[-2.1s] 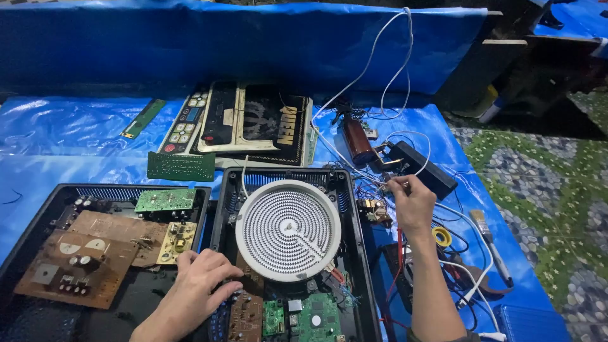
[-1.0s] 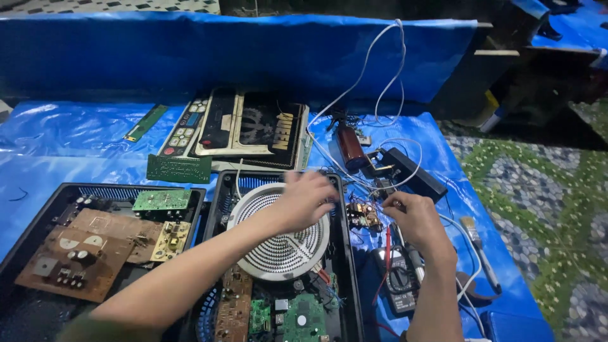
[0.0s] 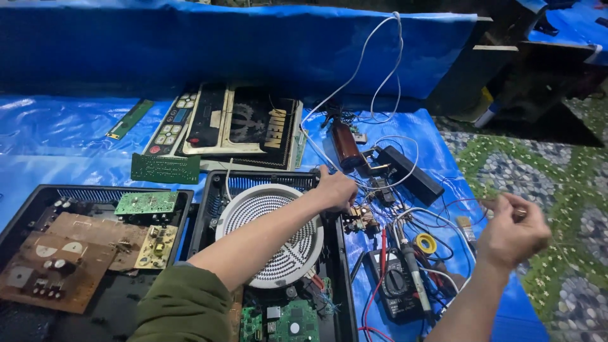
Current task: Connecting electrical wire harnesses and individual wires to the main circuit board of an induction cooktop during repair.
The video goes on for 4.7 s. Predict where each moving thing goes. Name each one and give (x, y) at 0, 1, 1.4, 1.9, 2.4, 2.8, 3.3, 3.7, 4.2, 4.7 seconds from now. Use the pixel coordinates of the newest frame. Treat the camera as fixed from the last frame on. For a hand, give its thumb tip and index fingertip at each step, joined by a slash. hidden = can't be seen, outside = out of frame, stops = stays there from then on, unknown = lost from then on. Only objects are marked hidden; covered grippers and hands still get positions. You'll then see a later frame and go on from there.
thin red wire: (458, 200) (379, 219) (335, 286) (312, 262) (330, 265) (344, 270) (340, 277) (340, 273) (333, 284) (319, 325)
left hand: (350, 210)/(347, 206) (371, 219)/(385, 211) (321, 256)/(333, 249) (253, 235)/(264, 234) (258, 247)/(266, 249) (260, 261)/(270, 268) (270, 278)/(282, 270) (267, 282)/(273, 284) (243, 248)/(253, 246) (221, 318)/outside
right hand: (500, 196)/(504, 197) (391, 197)/(392, 192) (334, 229)/(335, 222) (383, 203)/(381, 212) (432, 186)/(425, 195) (434, 191)/(427, 201) (425, 195)/(427, 211) (409, 201)/(401, 194) (367, 205)/(361, 198) (363, 213)/(347, 210)

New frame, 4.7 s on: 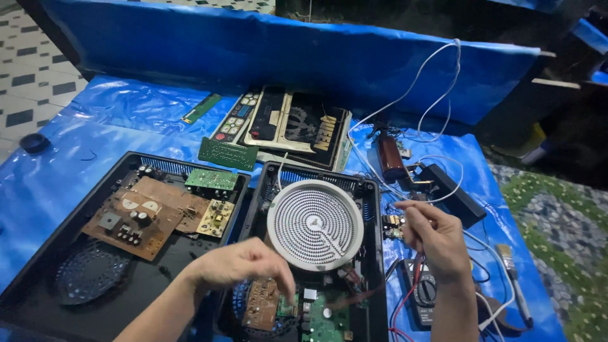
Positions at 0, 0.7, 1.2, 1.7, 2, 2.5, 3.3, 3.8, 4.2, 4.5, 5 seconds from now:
thin red wire: (361, 296) (322, 270) (309, 254) (311, 252) (309, 255) (300, 260) (308, 257) (300, 260) (309, 249) (307, 255) (303, 261)
left hand: (283, 271)/(289, 296) (312, 246)/(320, 242) (305, 244)/(303, 251) (302, 251)/(310, 241) (306, 255)/(305, 247) (295, 258)/(295, 265) (303, 252)/(304, 245) (296, 259)/(293, 265) (299, 249)/(300, 240) (301, 251)/(300, 244) (299, 256)/(297, 261)
right hand: (409, 210)/(394, 206) (316, 262)/(314, 218) (315, 257)/(316, 260) (310, 255)/(312, 264) (308, 260)/(307, 268) (302, 264)/(301, 261) (310, 259)/(314, 270) (303, 266)/(298, 261) (310, 253)/(310, 264) (309, 257)/(313, 269) (306, 262)/(305, 260)

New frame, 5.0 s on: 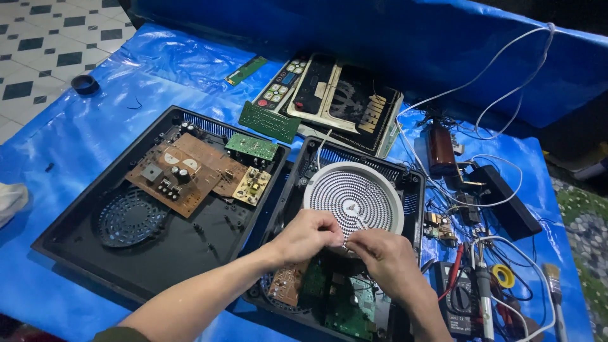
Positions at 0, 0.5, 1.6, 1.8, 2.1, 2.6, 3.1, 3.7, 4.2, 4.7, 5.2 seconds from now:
thin red wire: (345, 245) (354, 235) (372, 260) (374, 261) (380, 273) (363, 220) (356, 212) (353, 225) (355, 221) (370, 250) (400, 252)
left hand: (341, 240)/(339, 244) (348, 235)/(349, 227) (359, 252)/(365, 246) (352, 236)/(355, 241) (350, 226)/(352, 225) (347, 227)/(350, 230) (349, 228)/(349, 225) (346, 226)/(345, 235) stops
right hand: (348, 246)/(346, 244) (355, 240)/(353, 248) (368, 224)/(362, 228) (384, 219)/(378, 221) (405, 214)/(414, 210) (363, 241)/(361, 243) (366, 229)/(365, 226) (357, 250)/(352, 233) (351, 238)/(351, 248) (379, 228)/(384, 213) (426, 215)/(429, 198)

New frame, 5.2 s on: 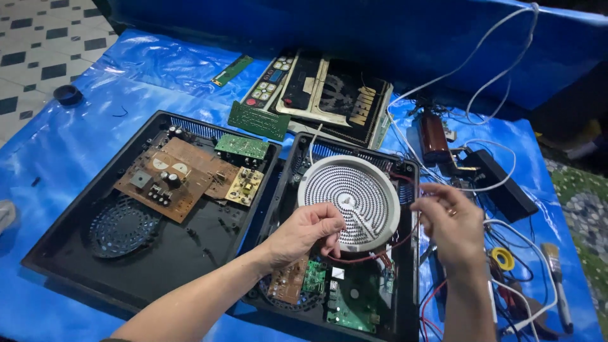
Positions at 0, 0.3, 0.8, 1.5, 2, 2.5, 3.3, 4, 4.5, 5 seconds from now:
thin red wire: (397, 243) (404, 252) (399, 293) (347, 269) (341, 265) (347, 292) (343, 325) (342, 335) (355, 334) (347, 335)
left hand: (343, 220)/(342, 228) (342, 227)/(340, 235) (345, 278)/(353, 272) (339, 257)/(343, 251) (339, 251)/(335, 260) (338, 252)/(339, 252) (341, 258)/(345, 257) (335, 255)/(333, 256) (338, 252)/(338, 256) (338, 253)/(331, 258)
right hand: (421, 204)/(423, 187) (462, 197)/(456, 187) (411, 245)/(400, 237) (353, 274)/(346, 269) (343, 281)/(342, 280) (352, 274)/(348, 273) (373, 273)/(365, 271) (346, 276)/(344, 275) (348, 275)/(345, 276) (345, 279)/(340, 274)

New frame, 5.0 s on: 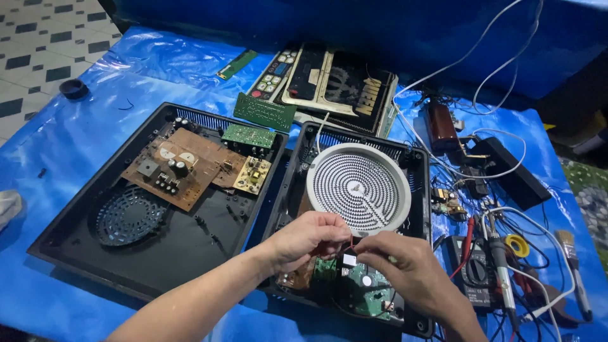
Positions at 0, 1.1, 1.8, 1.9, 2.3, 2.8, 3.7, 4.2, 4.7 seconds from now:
thin red wire: (363, 315) (409, 320) (365, 256) (364, 255) (364, 255) (373, 258) (394, 313) (410, 295) (411, 321)
left hand: (350, 234)/(344, 239) (352, 249)/(350, 246) (344, 243)/(343, 241) (345, 249)/(349, 242) (343, 250)/(345, 245) (347, 250)/(346, 245) (387, 259)/(388, 234) (354, 263)/(379, 242) (357, 273)/(379, 277)
right hand: (359, 259)/(353, 254) (384, 252)/(388, 262) (368, 259)/(368, 266) (365, 261)/(369, 267) (368, 261)/(372, 267) (378, 258)/(378, 263) (403, 255)/(402, 263) (427, 225)/(419, 223) (419, 234)/(414, 239)

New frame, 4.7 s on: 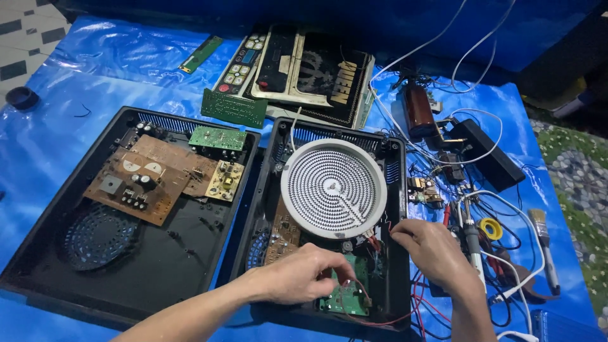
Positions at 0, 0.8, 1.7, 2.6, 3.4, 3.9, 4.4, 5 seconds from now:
thin red wire: (385, 322) (391, 287) (362, 302) (356, 337) (370, 334) (383, 325) (357, 317) (340, 284)
left hand: (331, 282)/(352, 283) (368, 268)/(362, 250) (296, 288)/(302, 281) (344, 285)/(341, 278) (351, 265)/(360, 244) (357, 261)/(359, 256) (363, 257)/(367, 257) (348, 244)/(346, 250)
right hand: (393, 232)/(390, 236) (386, 245)/(380, 246) (376, 254)/(369, 249) (364, 267)/(374, 254) (369, 271)/(367, 267) (385, 259)/(380, 247) (356, 274)/(359, 278) (388, 250)/(389, 241)

